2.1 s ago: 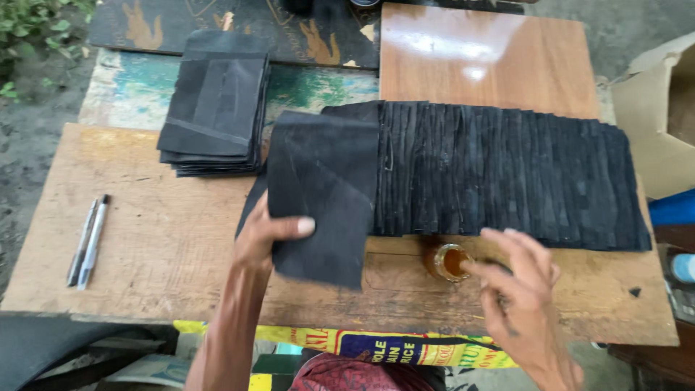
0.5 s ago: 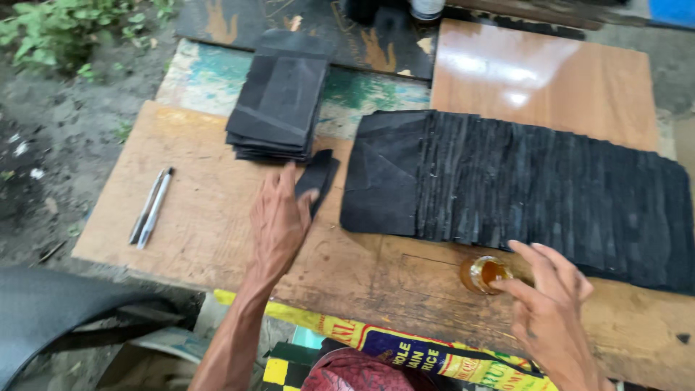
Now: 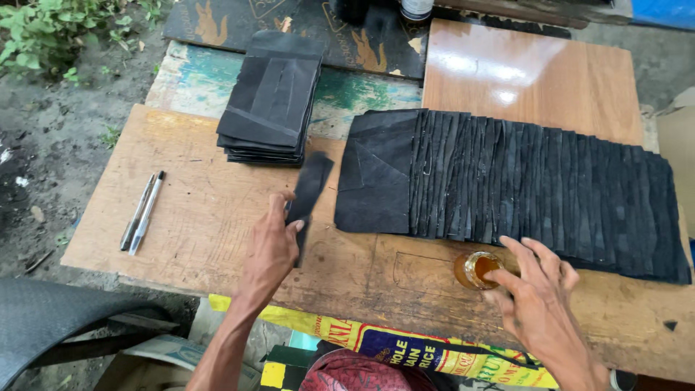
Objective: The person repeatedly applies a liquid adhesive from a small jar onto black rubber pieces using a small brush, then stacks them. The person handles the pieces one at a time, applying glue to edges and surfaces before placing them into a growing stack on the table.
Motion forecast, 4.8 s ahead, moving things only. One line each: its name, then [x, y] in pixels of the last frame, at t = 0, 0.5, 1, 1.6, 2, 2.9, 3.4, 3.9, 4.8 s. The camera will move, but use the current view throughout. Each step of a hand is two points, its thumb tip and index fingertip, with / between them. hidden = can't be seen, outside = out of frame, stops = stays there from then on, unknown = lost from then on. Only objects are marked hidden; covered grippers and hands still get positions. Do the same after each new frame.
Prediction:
wide curved black rubber strip: [305, 201] [382, 254] [435, 301] [440, 298] [442, 290] [447, 265] [447, 259] [399, 216] [399, 252]
left hand: [297, 223]/[290, 200] [372, 253]/[370, 241] [446, 279]/[454, 232] [449, 274]/[453, 222] [450, 273]/[443, 206] [448, 261]/[447, 194] [452, 257]/[447, 188] [387, 219]/[415, 184] [394, 245]/[415, 198]
right hand: [492, 299]/[490, 277] [515, 287]/[509, 270] [478, 269]/[488, 231] [478, 287]/[473, 249] [475, 304]/[466, 269] [471, 291]/[466, 247] [474, 291]/[466, 269] [491, 304]/[485, 278] [497, 273]/[513, 240]

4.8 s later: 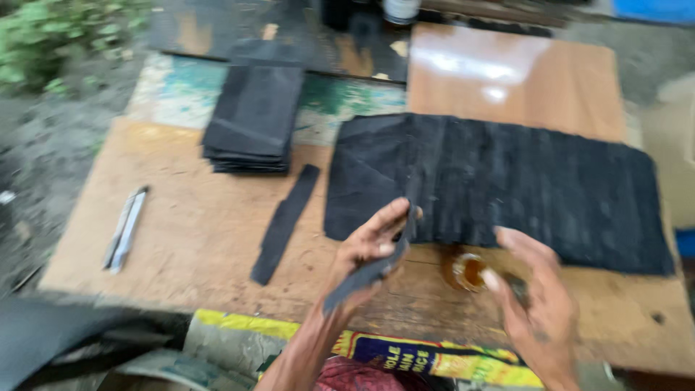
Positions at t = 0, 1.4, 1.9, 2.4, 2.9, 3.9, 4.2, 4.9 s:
wide curved black rubber strip: [389, 258] [435, 300] [431, 299] [421, 313] [427, 316] [417, 256] [407, 266] [431, 234]
left hand: [386, 250]/[407, 202] [446, 278]/[453, 270] [446, 278]/[456, 260] [435, 257]/[443, 232] [437, 259]/[444, 230] [406, 234]/[410, 211] [410, 237]/[411, 216] [427, 269]/[423, 196]
right hand: [489, 275]/[504, 242] [465, 289]/[464, 219] [458, 278]/[456, 227] [457, 286]/[477, 235] [459, 300]/[454, 242] [526, 326]/[495, 288] [515, 306]/[487, 280] [470, 280]/[468, 242]

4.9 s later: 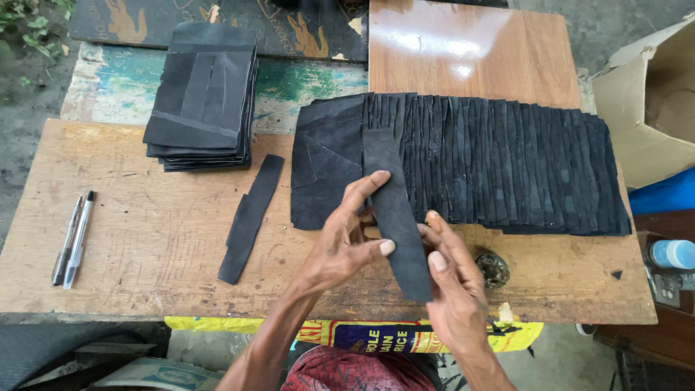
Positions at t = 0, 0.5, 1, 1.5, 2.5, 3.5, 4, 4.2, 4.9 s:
wide curved black rubber strip: [396, 215] [393, 212] [388, 206] [363, 191] [374, 203] [401, 252] [378, 205] [366, 194] [398, 214]
left hand: [395, 251]/[386, 177] [394, 246]/[383, 169] [399, 253]/[376, 160] [381, 224]/[343, 147] [380, 243]/[355, 159] [396, 301]/[400, 194] [390, 251]/[364, 157] [383, 235]/[345, 155] [394, 268]/[391, 193]
right hand: [438, 257]/[433, 220] [431, 269]/[425, 232] [420, 271]/[420, 228] [407, 276]/[413, 245] [428, 286]/[409, 240] [411, 238]/[430, 193] [411, 295]/[418, 255] [409, 293]/[416, 258] [426, 281]/[422, 225]

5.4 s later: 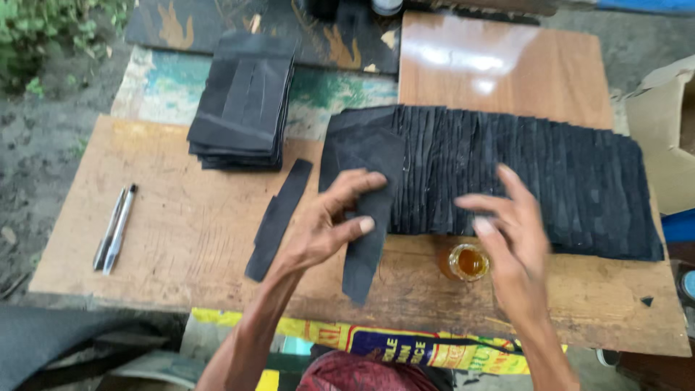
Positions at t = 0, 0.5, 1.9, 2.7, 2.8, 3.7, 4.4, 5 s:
wide curved black rubber strip: [371, 217] [380, 196] [376, 147] stops
black rubber panel with lengthwise band: [243, 96] [243, 96] [252, 96] [249, 112] [246, 108] [396, 272] [421, 285] [409, 262]
left hand: [367, 228]/[377, 188] [374, 230]/[386, 189] [248, 112]/[225, 98] [225, 123]/[238, 90] [226, 118]/[243, 104] [383, 259]/[393, 234] [409, 279]/[413, 256] [397, 252]/[399, 227]
right hand: [481, 227]/[500, 175] [416, 161]/[416, 113] [517, 253]/[502, 226] [507, 278]/[480, 256] [500, 281]/[470, 254] [518, 273]/[486, 268] [486, 234]/[485, 206] [476, 263]/[462, 223]

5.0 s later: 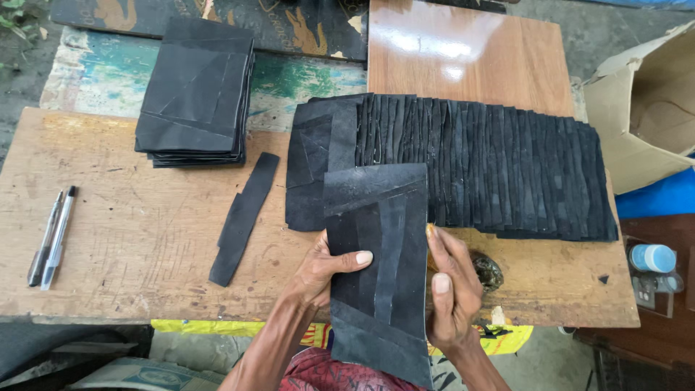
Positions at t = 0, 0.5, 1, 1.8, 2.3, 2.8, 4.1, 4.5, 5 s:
black rubber panel with lengthwise band: [378, 272] [376, 271] [387, 282] [358, 234] [375, 241] [355, 213] [333, 197] [341, 200] [350, 215]
left hand: [367, 258]/[368, 230] [365, 258]/[366, 221] [373, 273]/[377, 234] [346, 255]/[325, 221] [361, 262]/[356, 222] [350, 240]/[337, 203] [335, 219]/[330, 183] [341, 225]/[346, 195] [349, 243]/[353, 205]
right hand: [445, 272]/[431, 228] [438, 263]/[431, 216] [456, 243]/[451, 192] [473, 264]/[457, 257] [439, 253]/[430, 219] [429, 274]/[418, 233] [446, 299]/[435, 264] [436, 293]/[409, 250] [427, 266]/[412, 225]

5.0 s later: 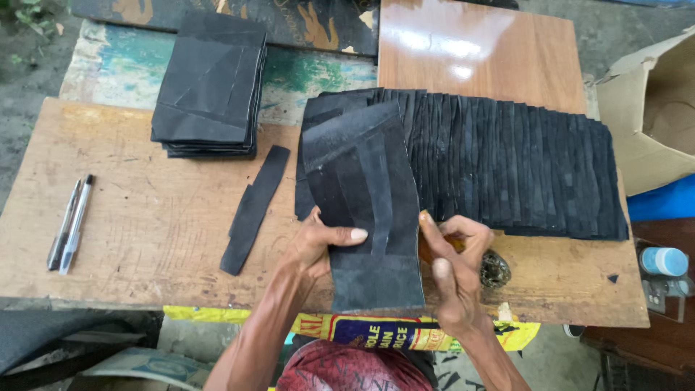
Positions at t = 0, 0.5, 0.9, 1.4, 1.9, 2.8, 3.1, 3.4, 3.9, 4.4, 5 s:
narrow notched black rubber strip: [254, 210] [254, 210] [254, 210] [254, 210] [254, 210] [334, 237] [379, 271] [427, 287] [426, 290] [418, 270] [404, 255]
black rubber panel with lengthwise band: [365, 206] [382, 243] [360, 246] [324, 154] stops
left hand: [361, 236]/[366, 199] [364, 265]/[384, 225] [336, 267]/[338, 202] [315, 174]/[315, 149] [291, 172]/[265, 138] [314, 245]/[336, 221] [382, 249]/[376, 202] [416, 276]/[420, 221] [419, 280]/[424, 220] [415, 258]/[413, 188] [409, 238]/[400, 175]
right hand: [440, 260]/[425, 219] [453, 267]/[445, 217] [483, 202]/[489, 165] [475, 285]/[453, 258] [487, 281]/[464, 262] [480, 272]/[452, 253] [493, 276]/[462, 271] [463, 243]/[466, 201] [454, 248]/[450, 211] [441, 277]/[434, 237] [457, 302]/[432, 277]

